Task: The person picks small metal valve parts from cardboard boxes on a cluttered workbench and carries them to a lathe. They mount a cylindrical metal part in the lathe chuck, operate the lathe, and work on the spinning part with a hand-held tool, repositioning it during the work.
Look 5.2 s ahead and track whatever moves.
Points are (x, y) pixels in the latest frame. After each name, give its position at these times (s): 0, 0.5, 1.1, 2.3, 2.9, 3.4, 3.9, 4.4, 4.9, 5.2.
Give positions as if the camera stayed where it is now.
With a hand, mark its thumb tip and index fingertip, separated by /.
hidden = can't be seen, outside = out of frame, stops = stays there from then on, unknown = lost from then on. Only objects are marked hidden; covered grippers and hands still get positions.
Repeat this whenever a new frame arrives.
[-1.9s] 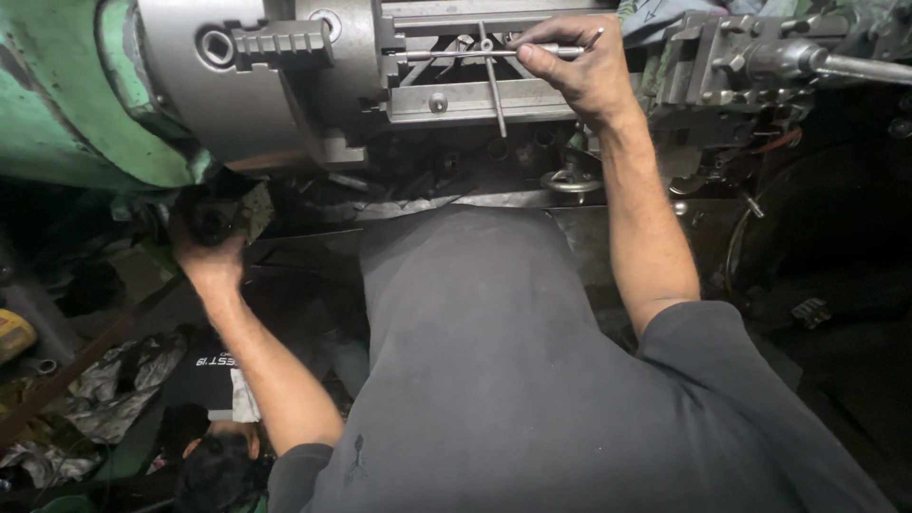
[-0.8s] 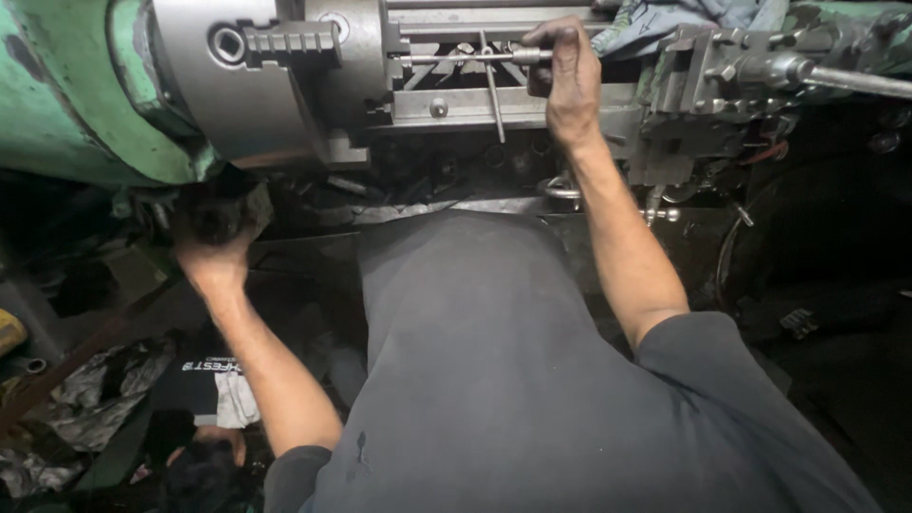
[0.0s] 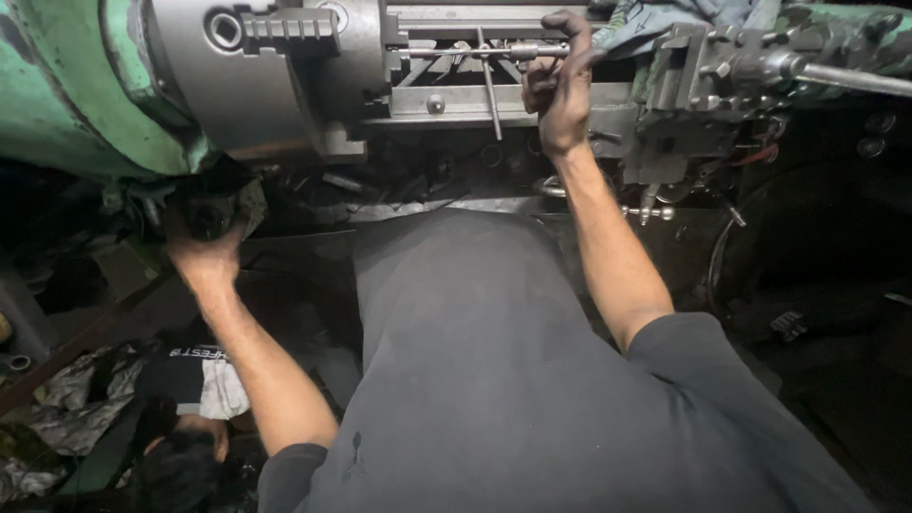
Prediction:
long thin metal reamer with handle: (493, 51) (492, 52) (494, 54) (491, 48) (485, 49) (482, 50) (475, 54) (478, 53) (500, 53) (572, 36)
left hand: (244, 215)/(191, 188) (244, 213)/(182, 187) (243, 217)/(190, 193) (248, 210)/(167, 202) (242, 202)/(161, 188) (247, 204)/(158, 205) (247, 204)/(167, 203) (256, 211)/(175, 202) (251, 214)/(173, 199) (251, 213)/(188, 204)
right hand: (599, 53)/(549, 22) (557, 61)/(557, 44) (572, 43)/(538, 35) (552, 26)/(512, 44) (548, 25)/(509, 45) (545, 25)/(507, 44) (542, 24)/(507, 44) (544, 25)/(508, 44) (561, 26)/(531, 45) (628, 22)/(595, 29)

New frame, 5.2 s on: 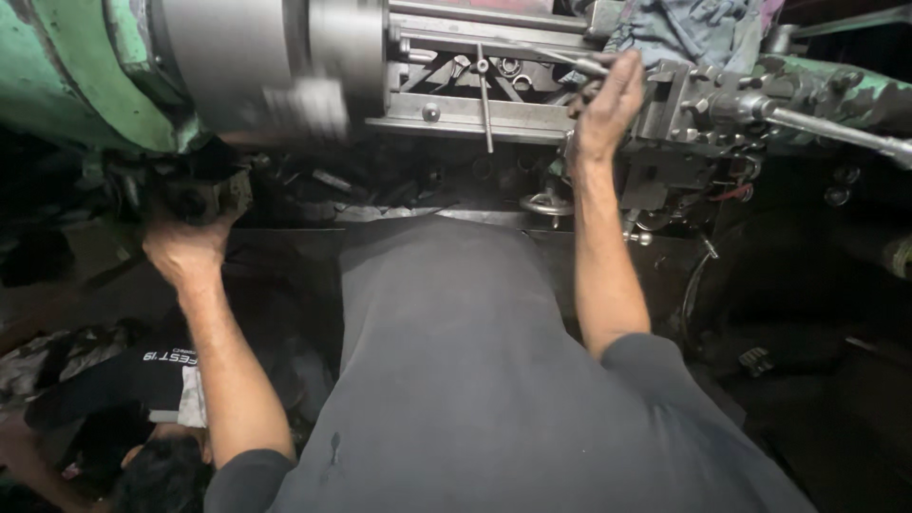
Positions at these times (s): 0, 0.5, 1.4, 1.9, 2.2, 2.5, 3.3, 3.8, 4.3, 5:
long thin metal reamer with handle: (564, 58) (550, 93) (509, 30) stops
small metal engine valve: hidden hidden hidden (441, 55) (436, 64) (438, 63) (451, 66) (454, 64) stops
left hand: (235, 201)/(171, 186) (230, 196)/(173, 181) (235, 197)/(159, 176) (242, 196)/(157, 175) (236, 195)/(149, 172) (239, 195)/(152, 173) (238, 199)/(163, 177) (238, 197)/(156, 175) stops
right hand: (619, 54)/(588, 57) (534, 140)/(534, 106) (460, 3)/(459, 28) (456, 55)/(459, 49) (451, 70)/(453, 55) (451, 70)/(454, 54) (464, 71)/(458, 62) (456, 77)/(461, 47) (463, 81)/(472, 49) (465, 79)/(472, 49)

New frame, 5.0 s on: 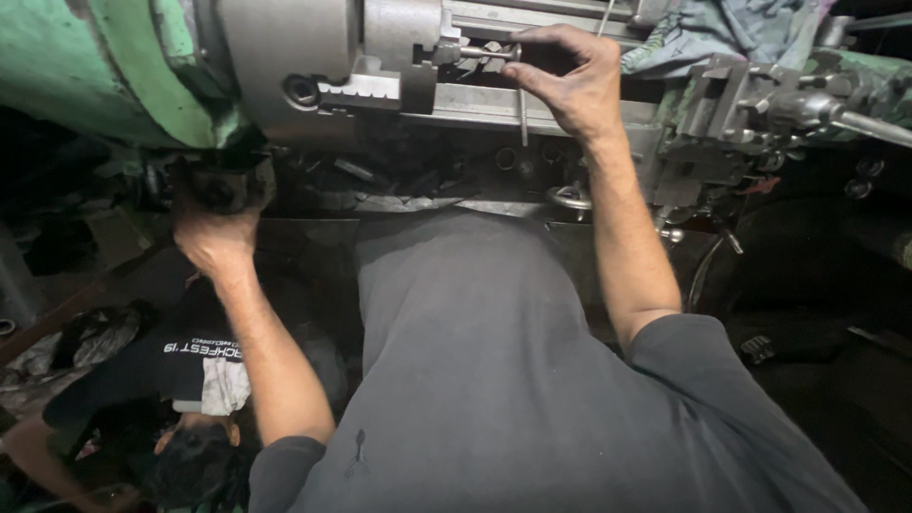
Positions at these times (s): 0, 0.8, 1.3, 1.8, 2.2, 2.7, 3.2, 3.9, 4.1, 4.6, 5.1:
small metal engine valve: (504, 53) (514, 53) (431, 200) hidden hidden hidden hidden hidden hidden hidden hidden
lathe switch lever: (218, 201) (219, 201) (218, 228) stops
left hand: (264, 184)/(179, 162) (268, 179)/(205, 172) (345, 209)/(322, 188) (351, 207)/(350, 199) (352, 212)/(350, 199) (337, 188)/(322, 175) (330, 145)/(315, 136) (325, 188)/(302, 182) (316, 190)/(305, 184) (309, 185)/(303, 185) (350, 228)/(347, 212)
right hand: (507, 70)/(517, 38) (542, 59)/(539, 47) (433, 214)/(437, 200) (421, 179)/(419, 165) (338, 153)/(336, 148) (405, 165)/(410, 144) (410, 172)/(410, 152) (332, 169)/(324, 153) (333, 176)/(324, 163) (379, 234)/(371, 227) (429, 211)/(418, 207)

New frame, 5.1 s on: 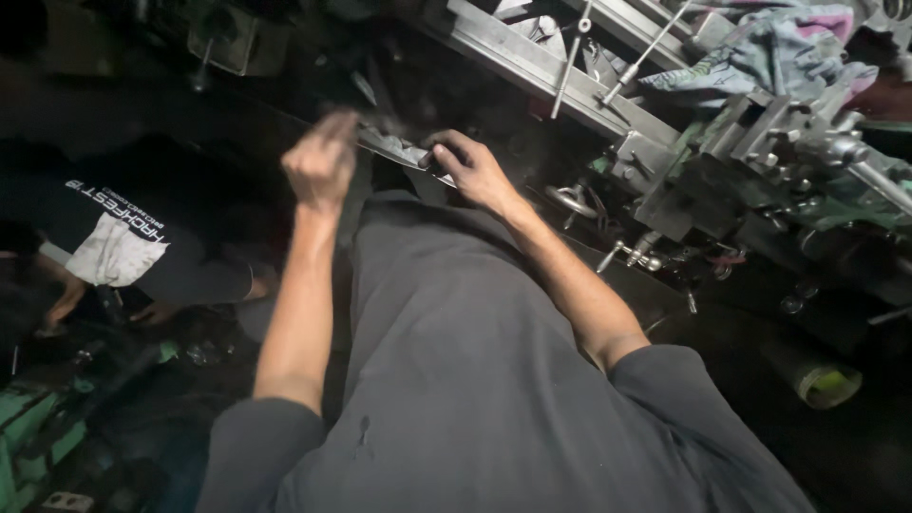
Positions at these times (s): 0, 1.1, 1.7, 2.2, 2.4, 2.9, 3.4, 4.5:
green-backed sandpaper strip: (406, 133) (540, 114) (485, 121) (552, 69) (562, 2) (535, 20) stops
lathe switch lever: (204, 66) (214, 47) (244, 62) (224, 40) (217, 33) (207, 25) (209, 28) (194, 19)
left hand: (345, 141)/(349, 121) (241, 49)/(200, 5) (477, 163)/(478, 142) (306, 69)/(300, 51) (225, 10)/outside (234, 8)/outside (227, 5)/outside (206, 4)/outside
right hand: (433, 153)/(423, 147) (537, 139)/(541, 125) (477, 148)/(489, 121) (552, 73)/(570, 37) (557, 9)/outside outside outside outside

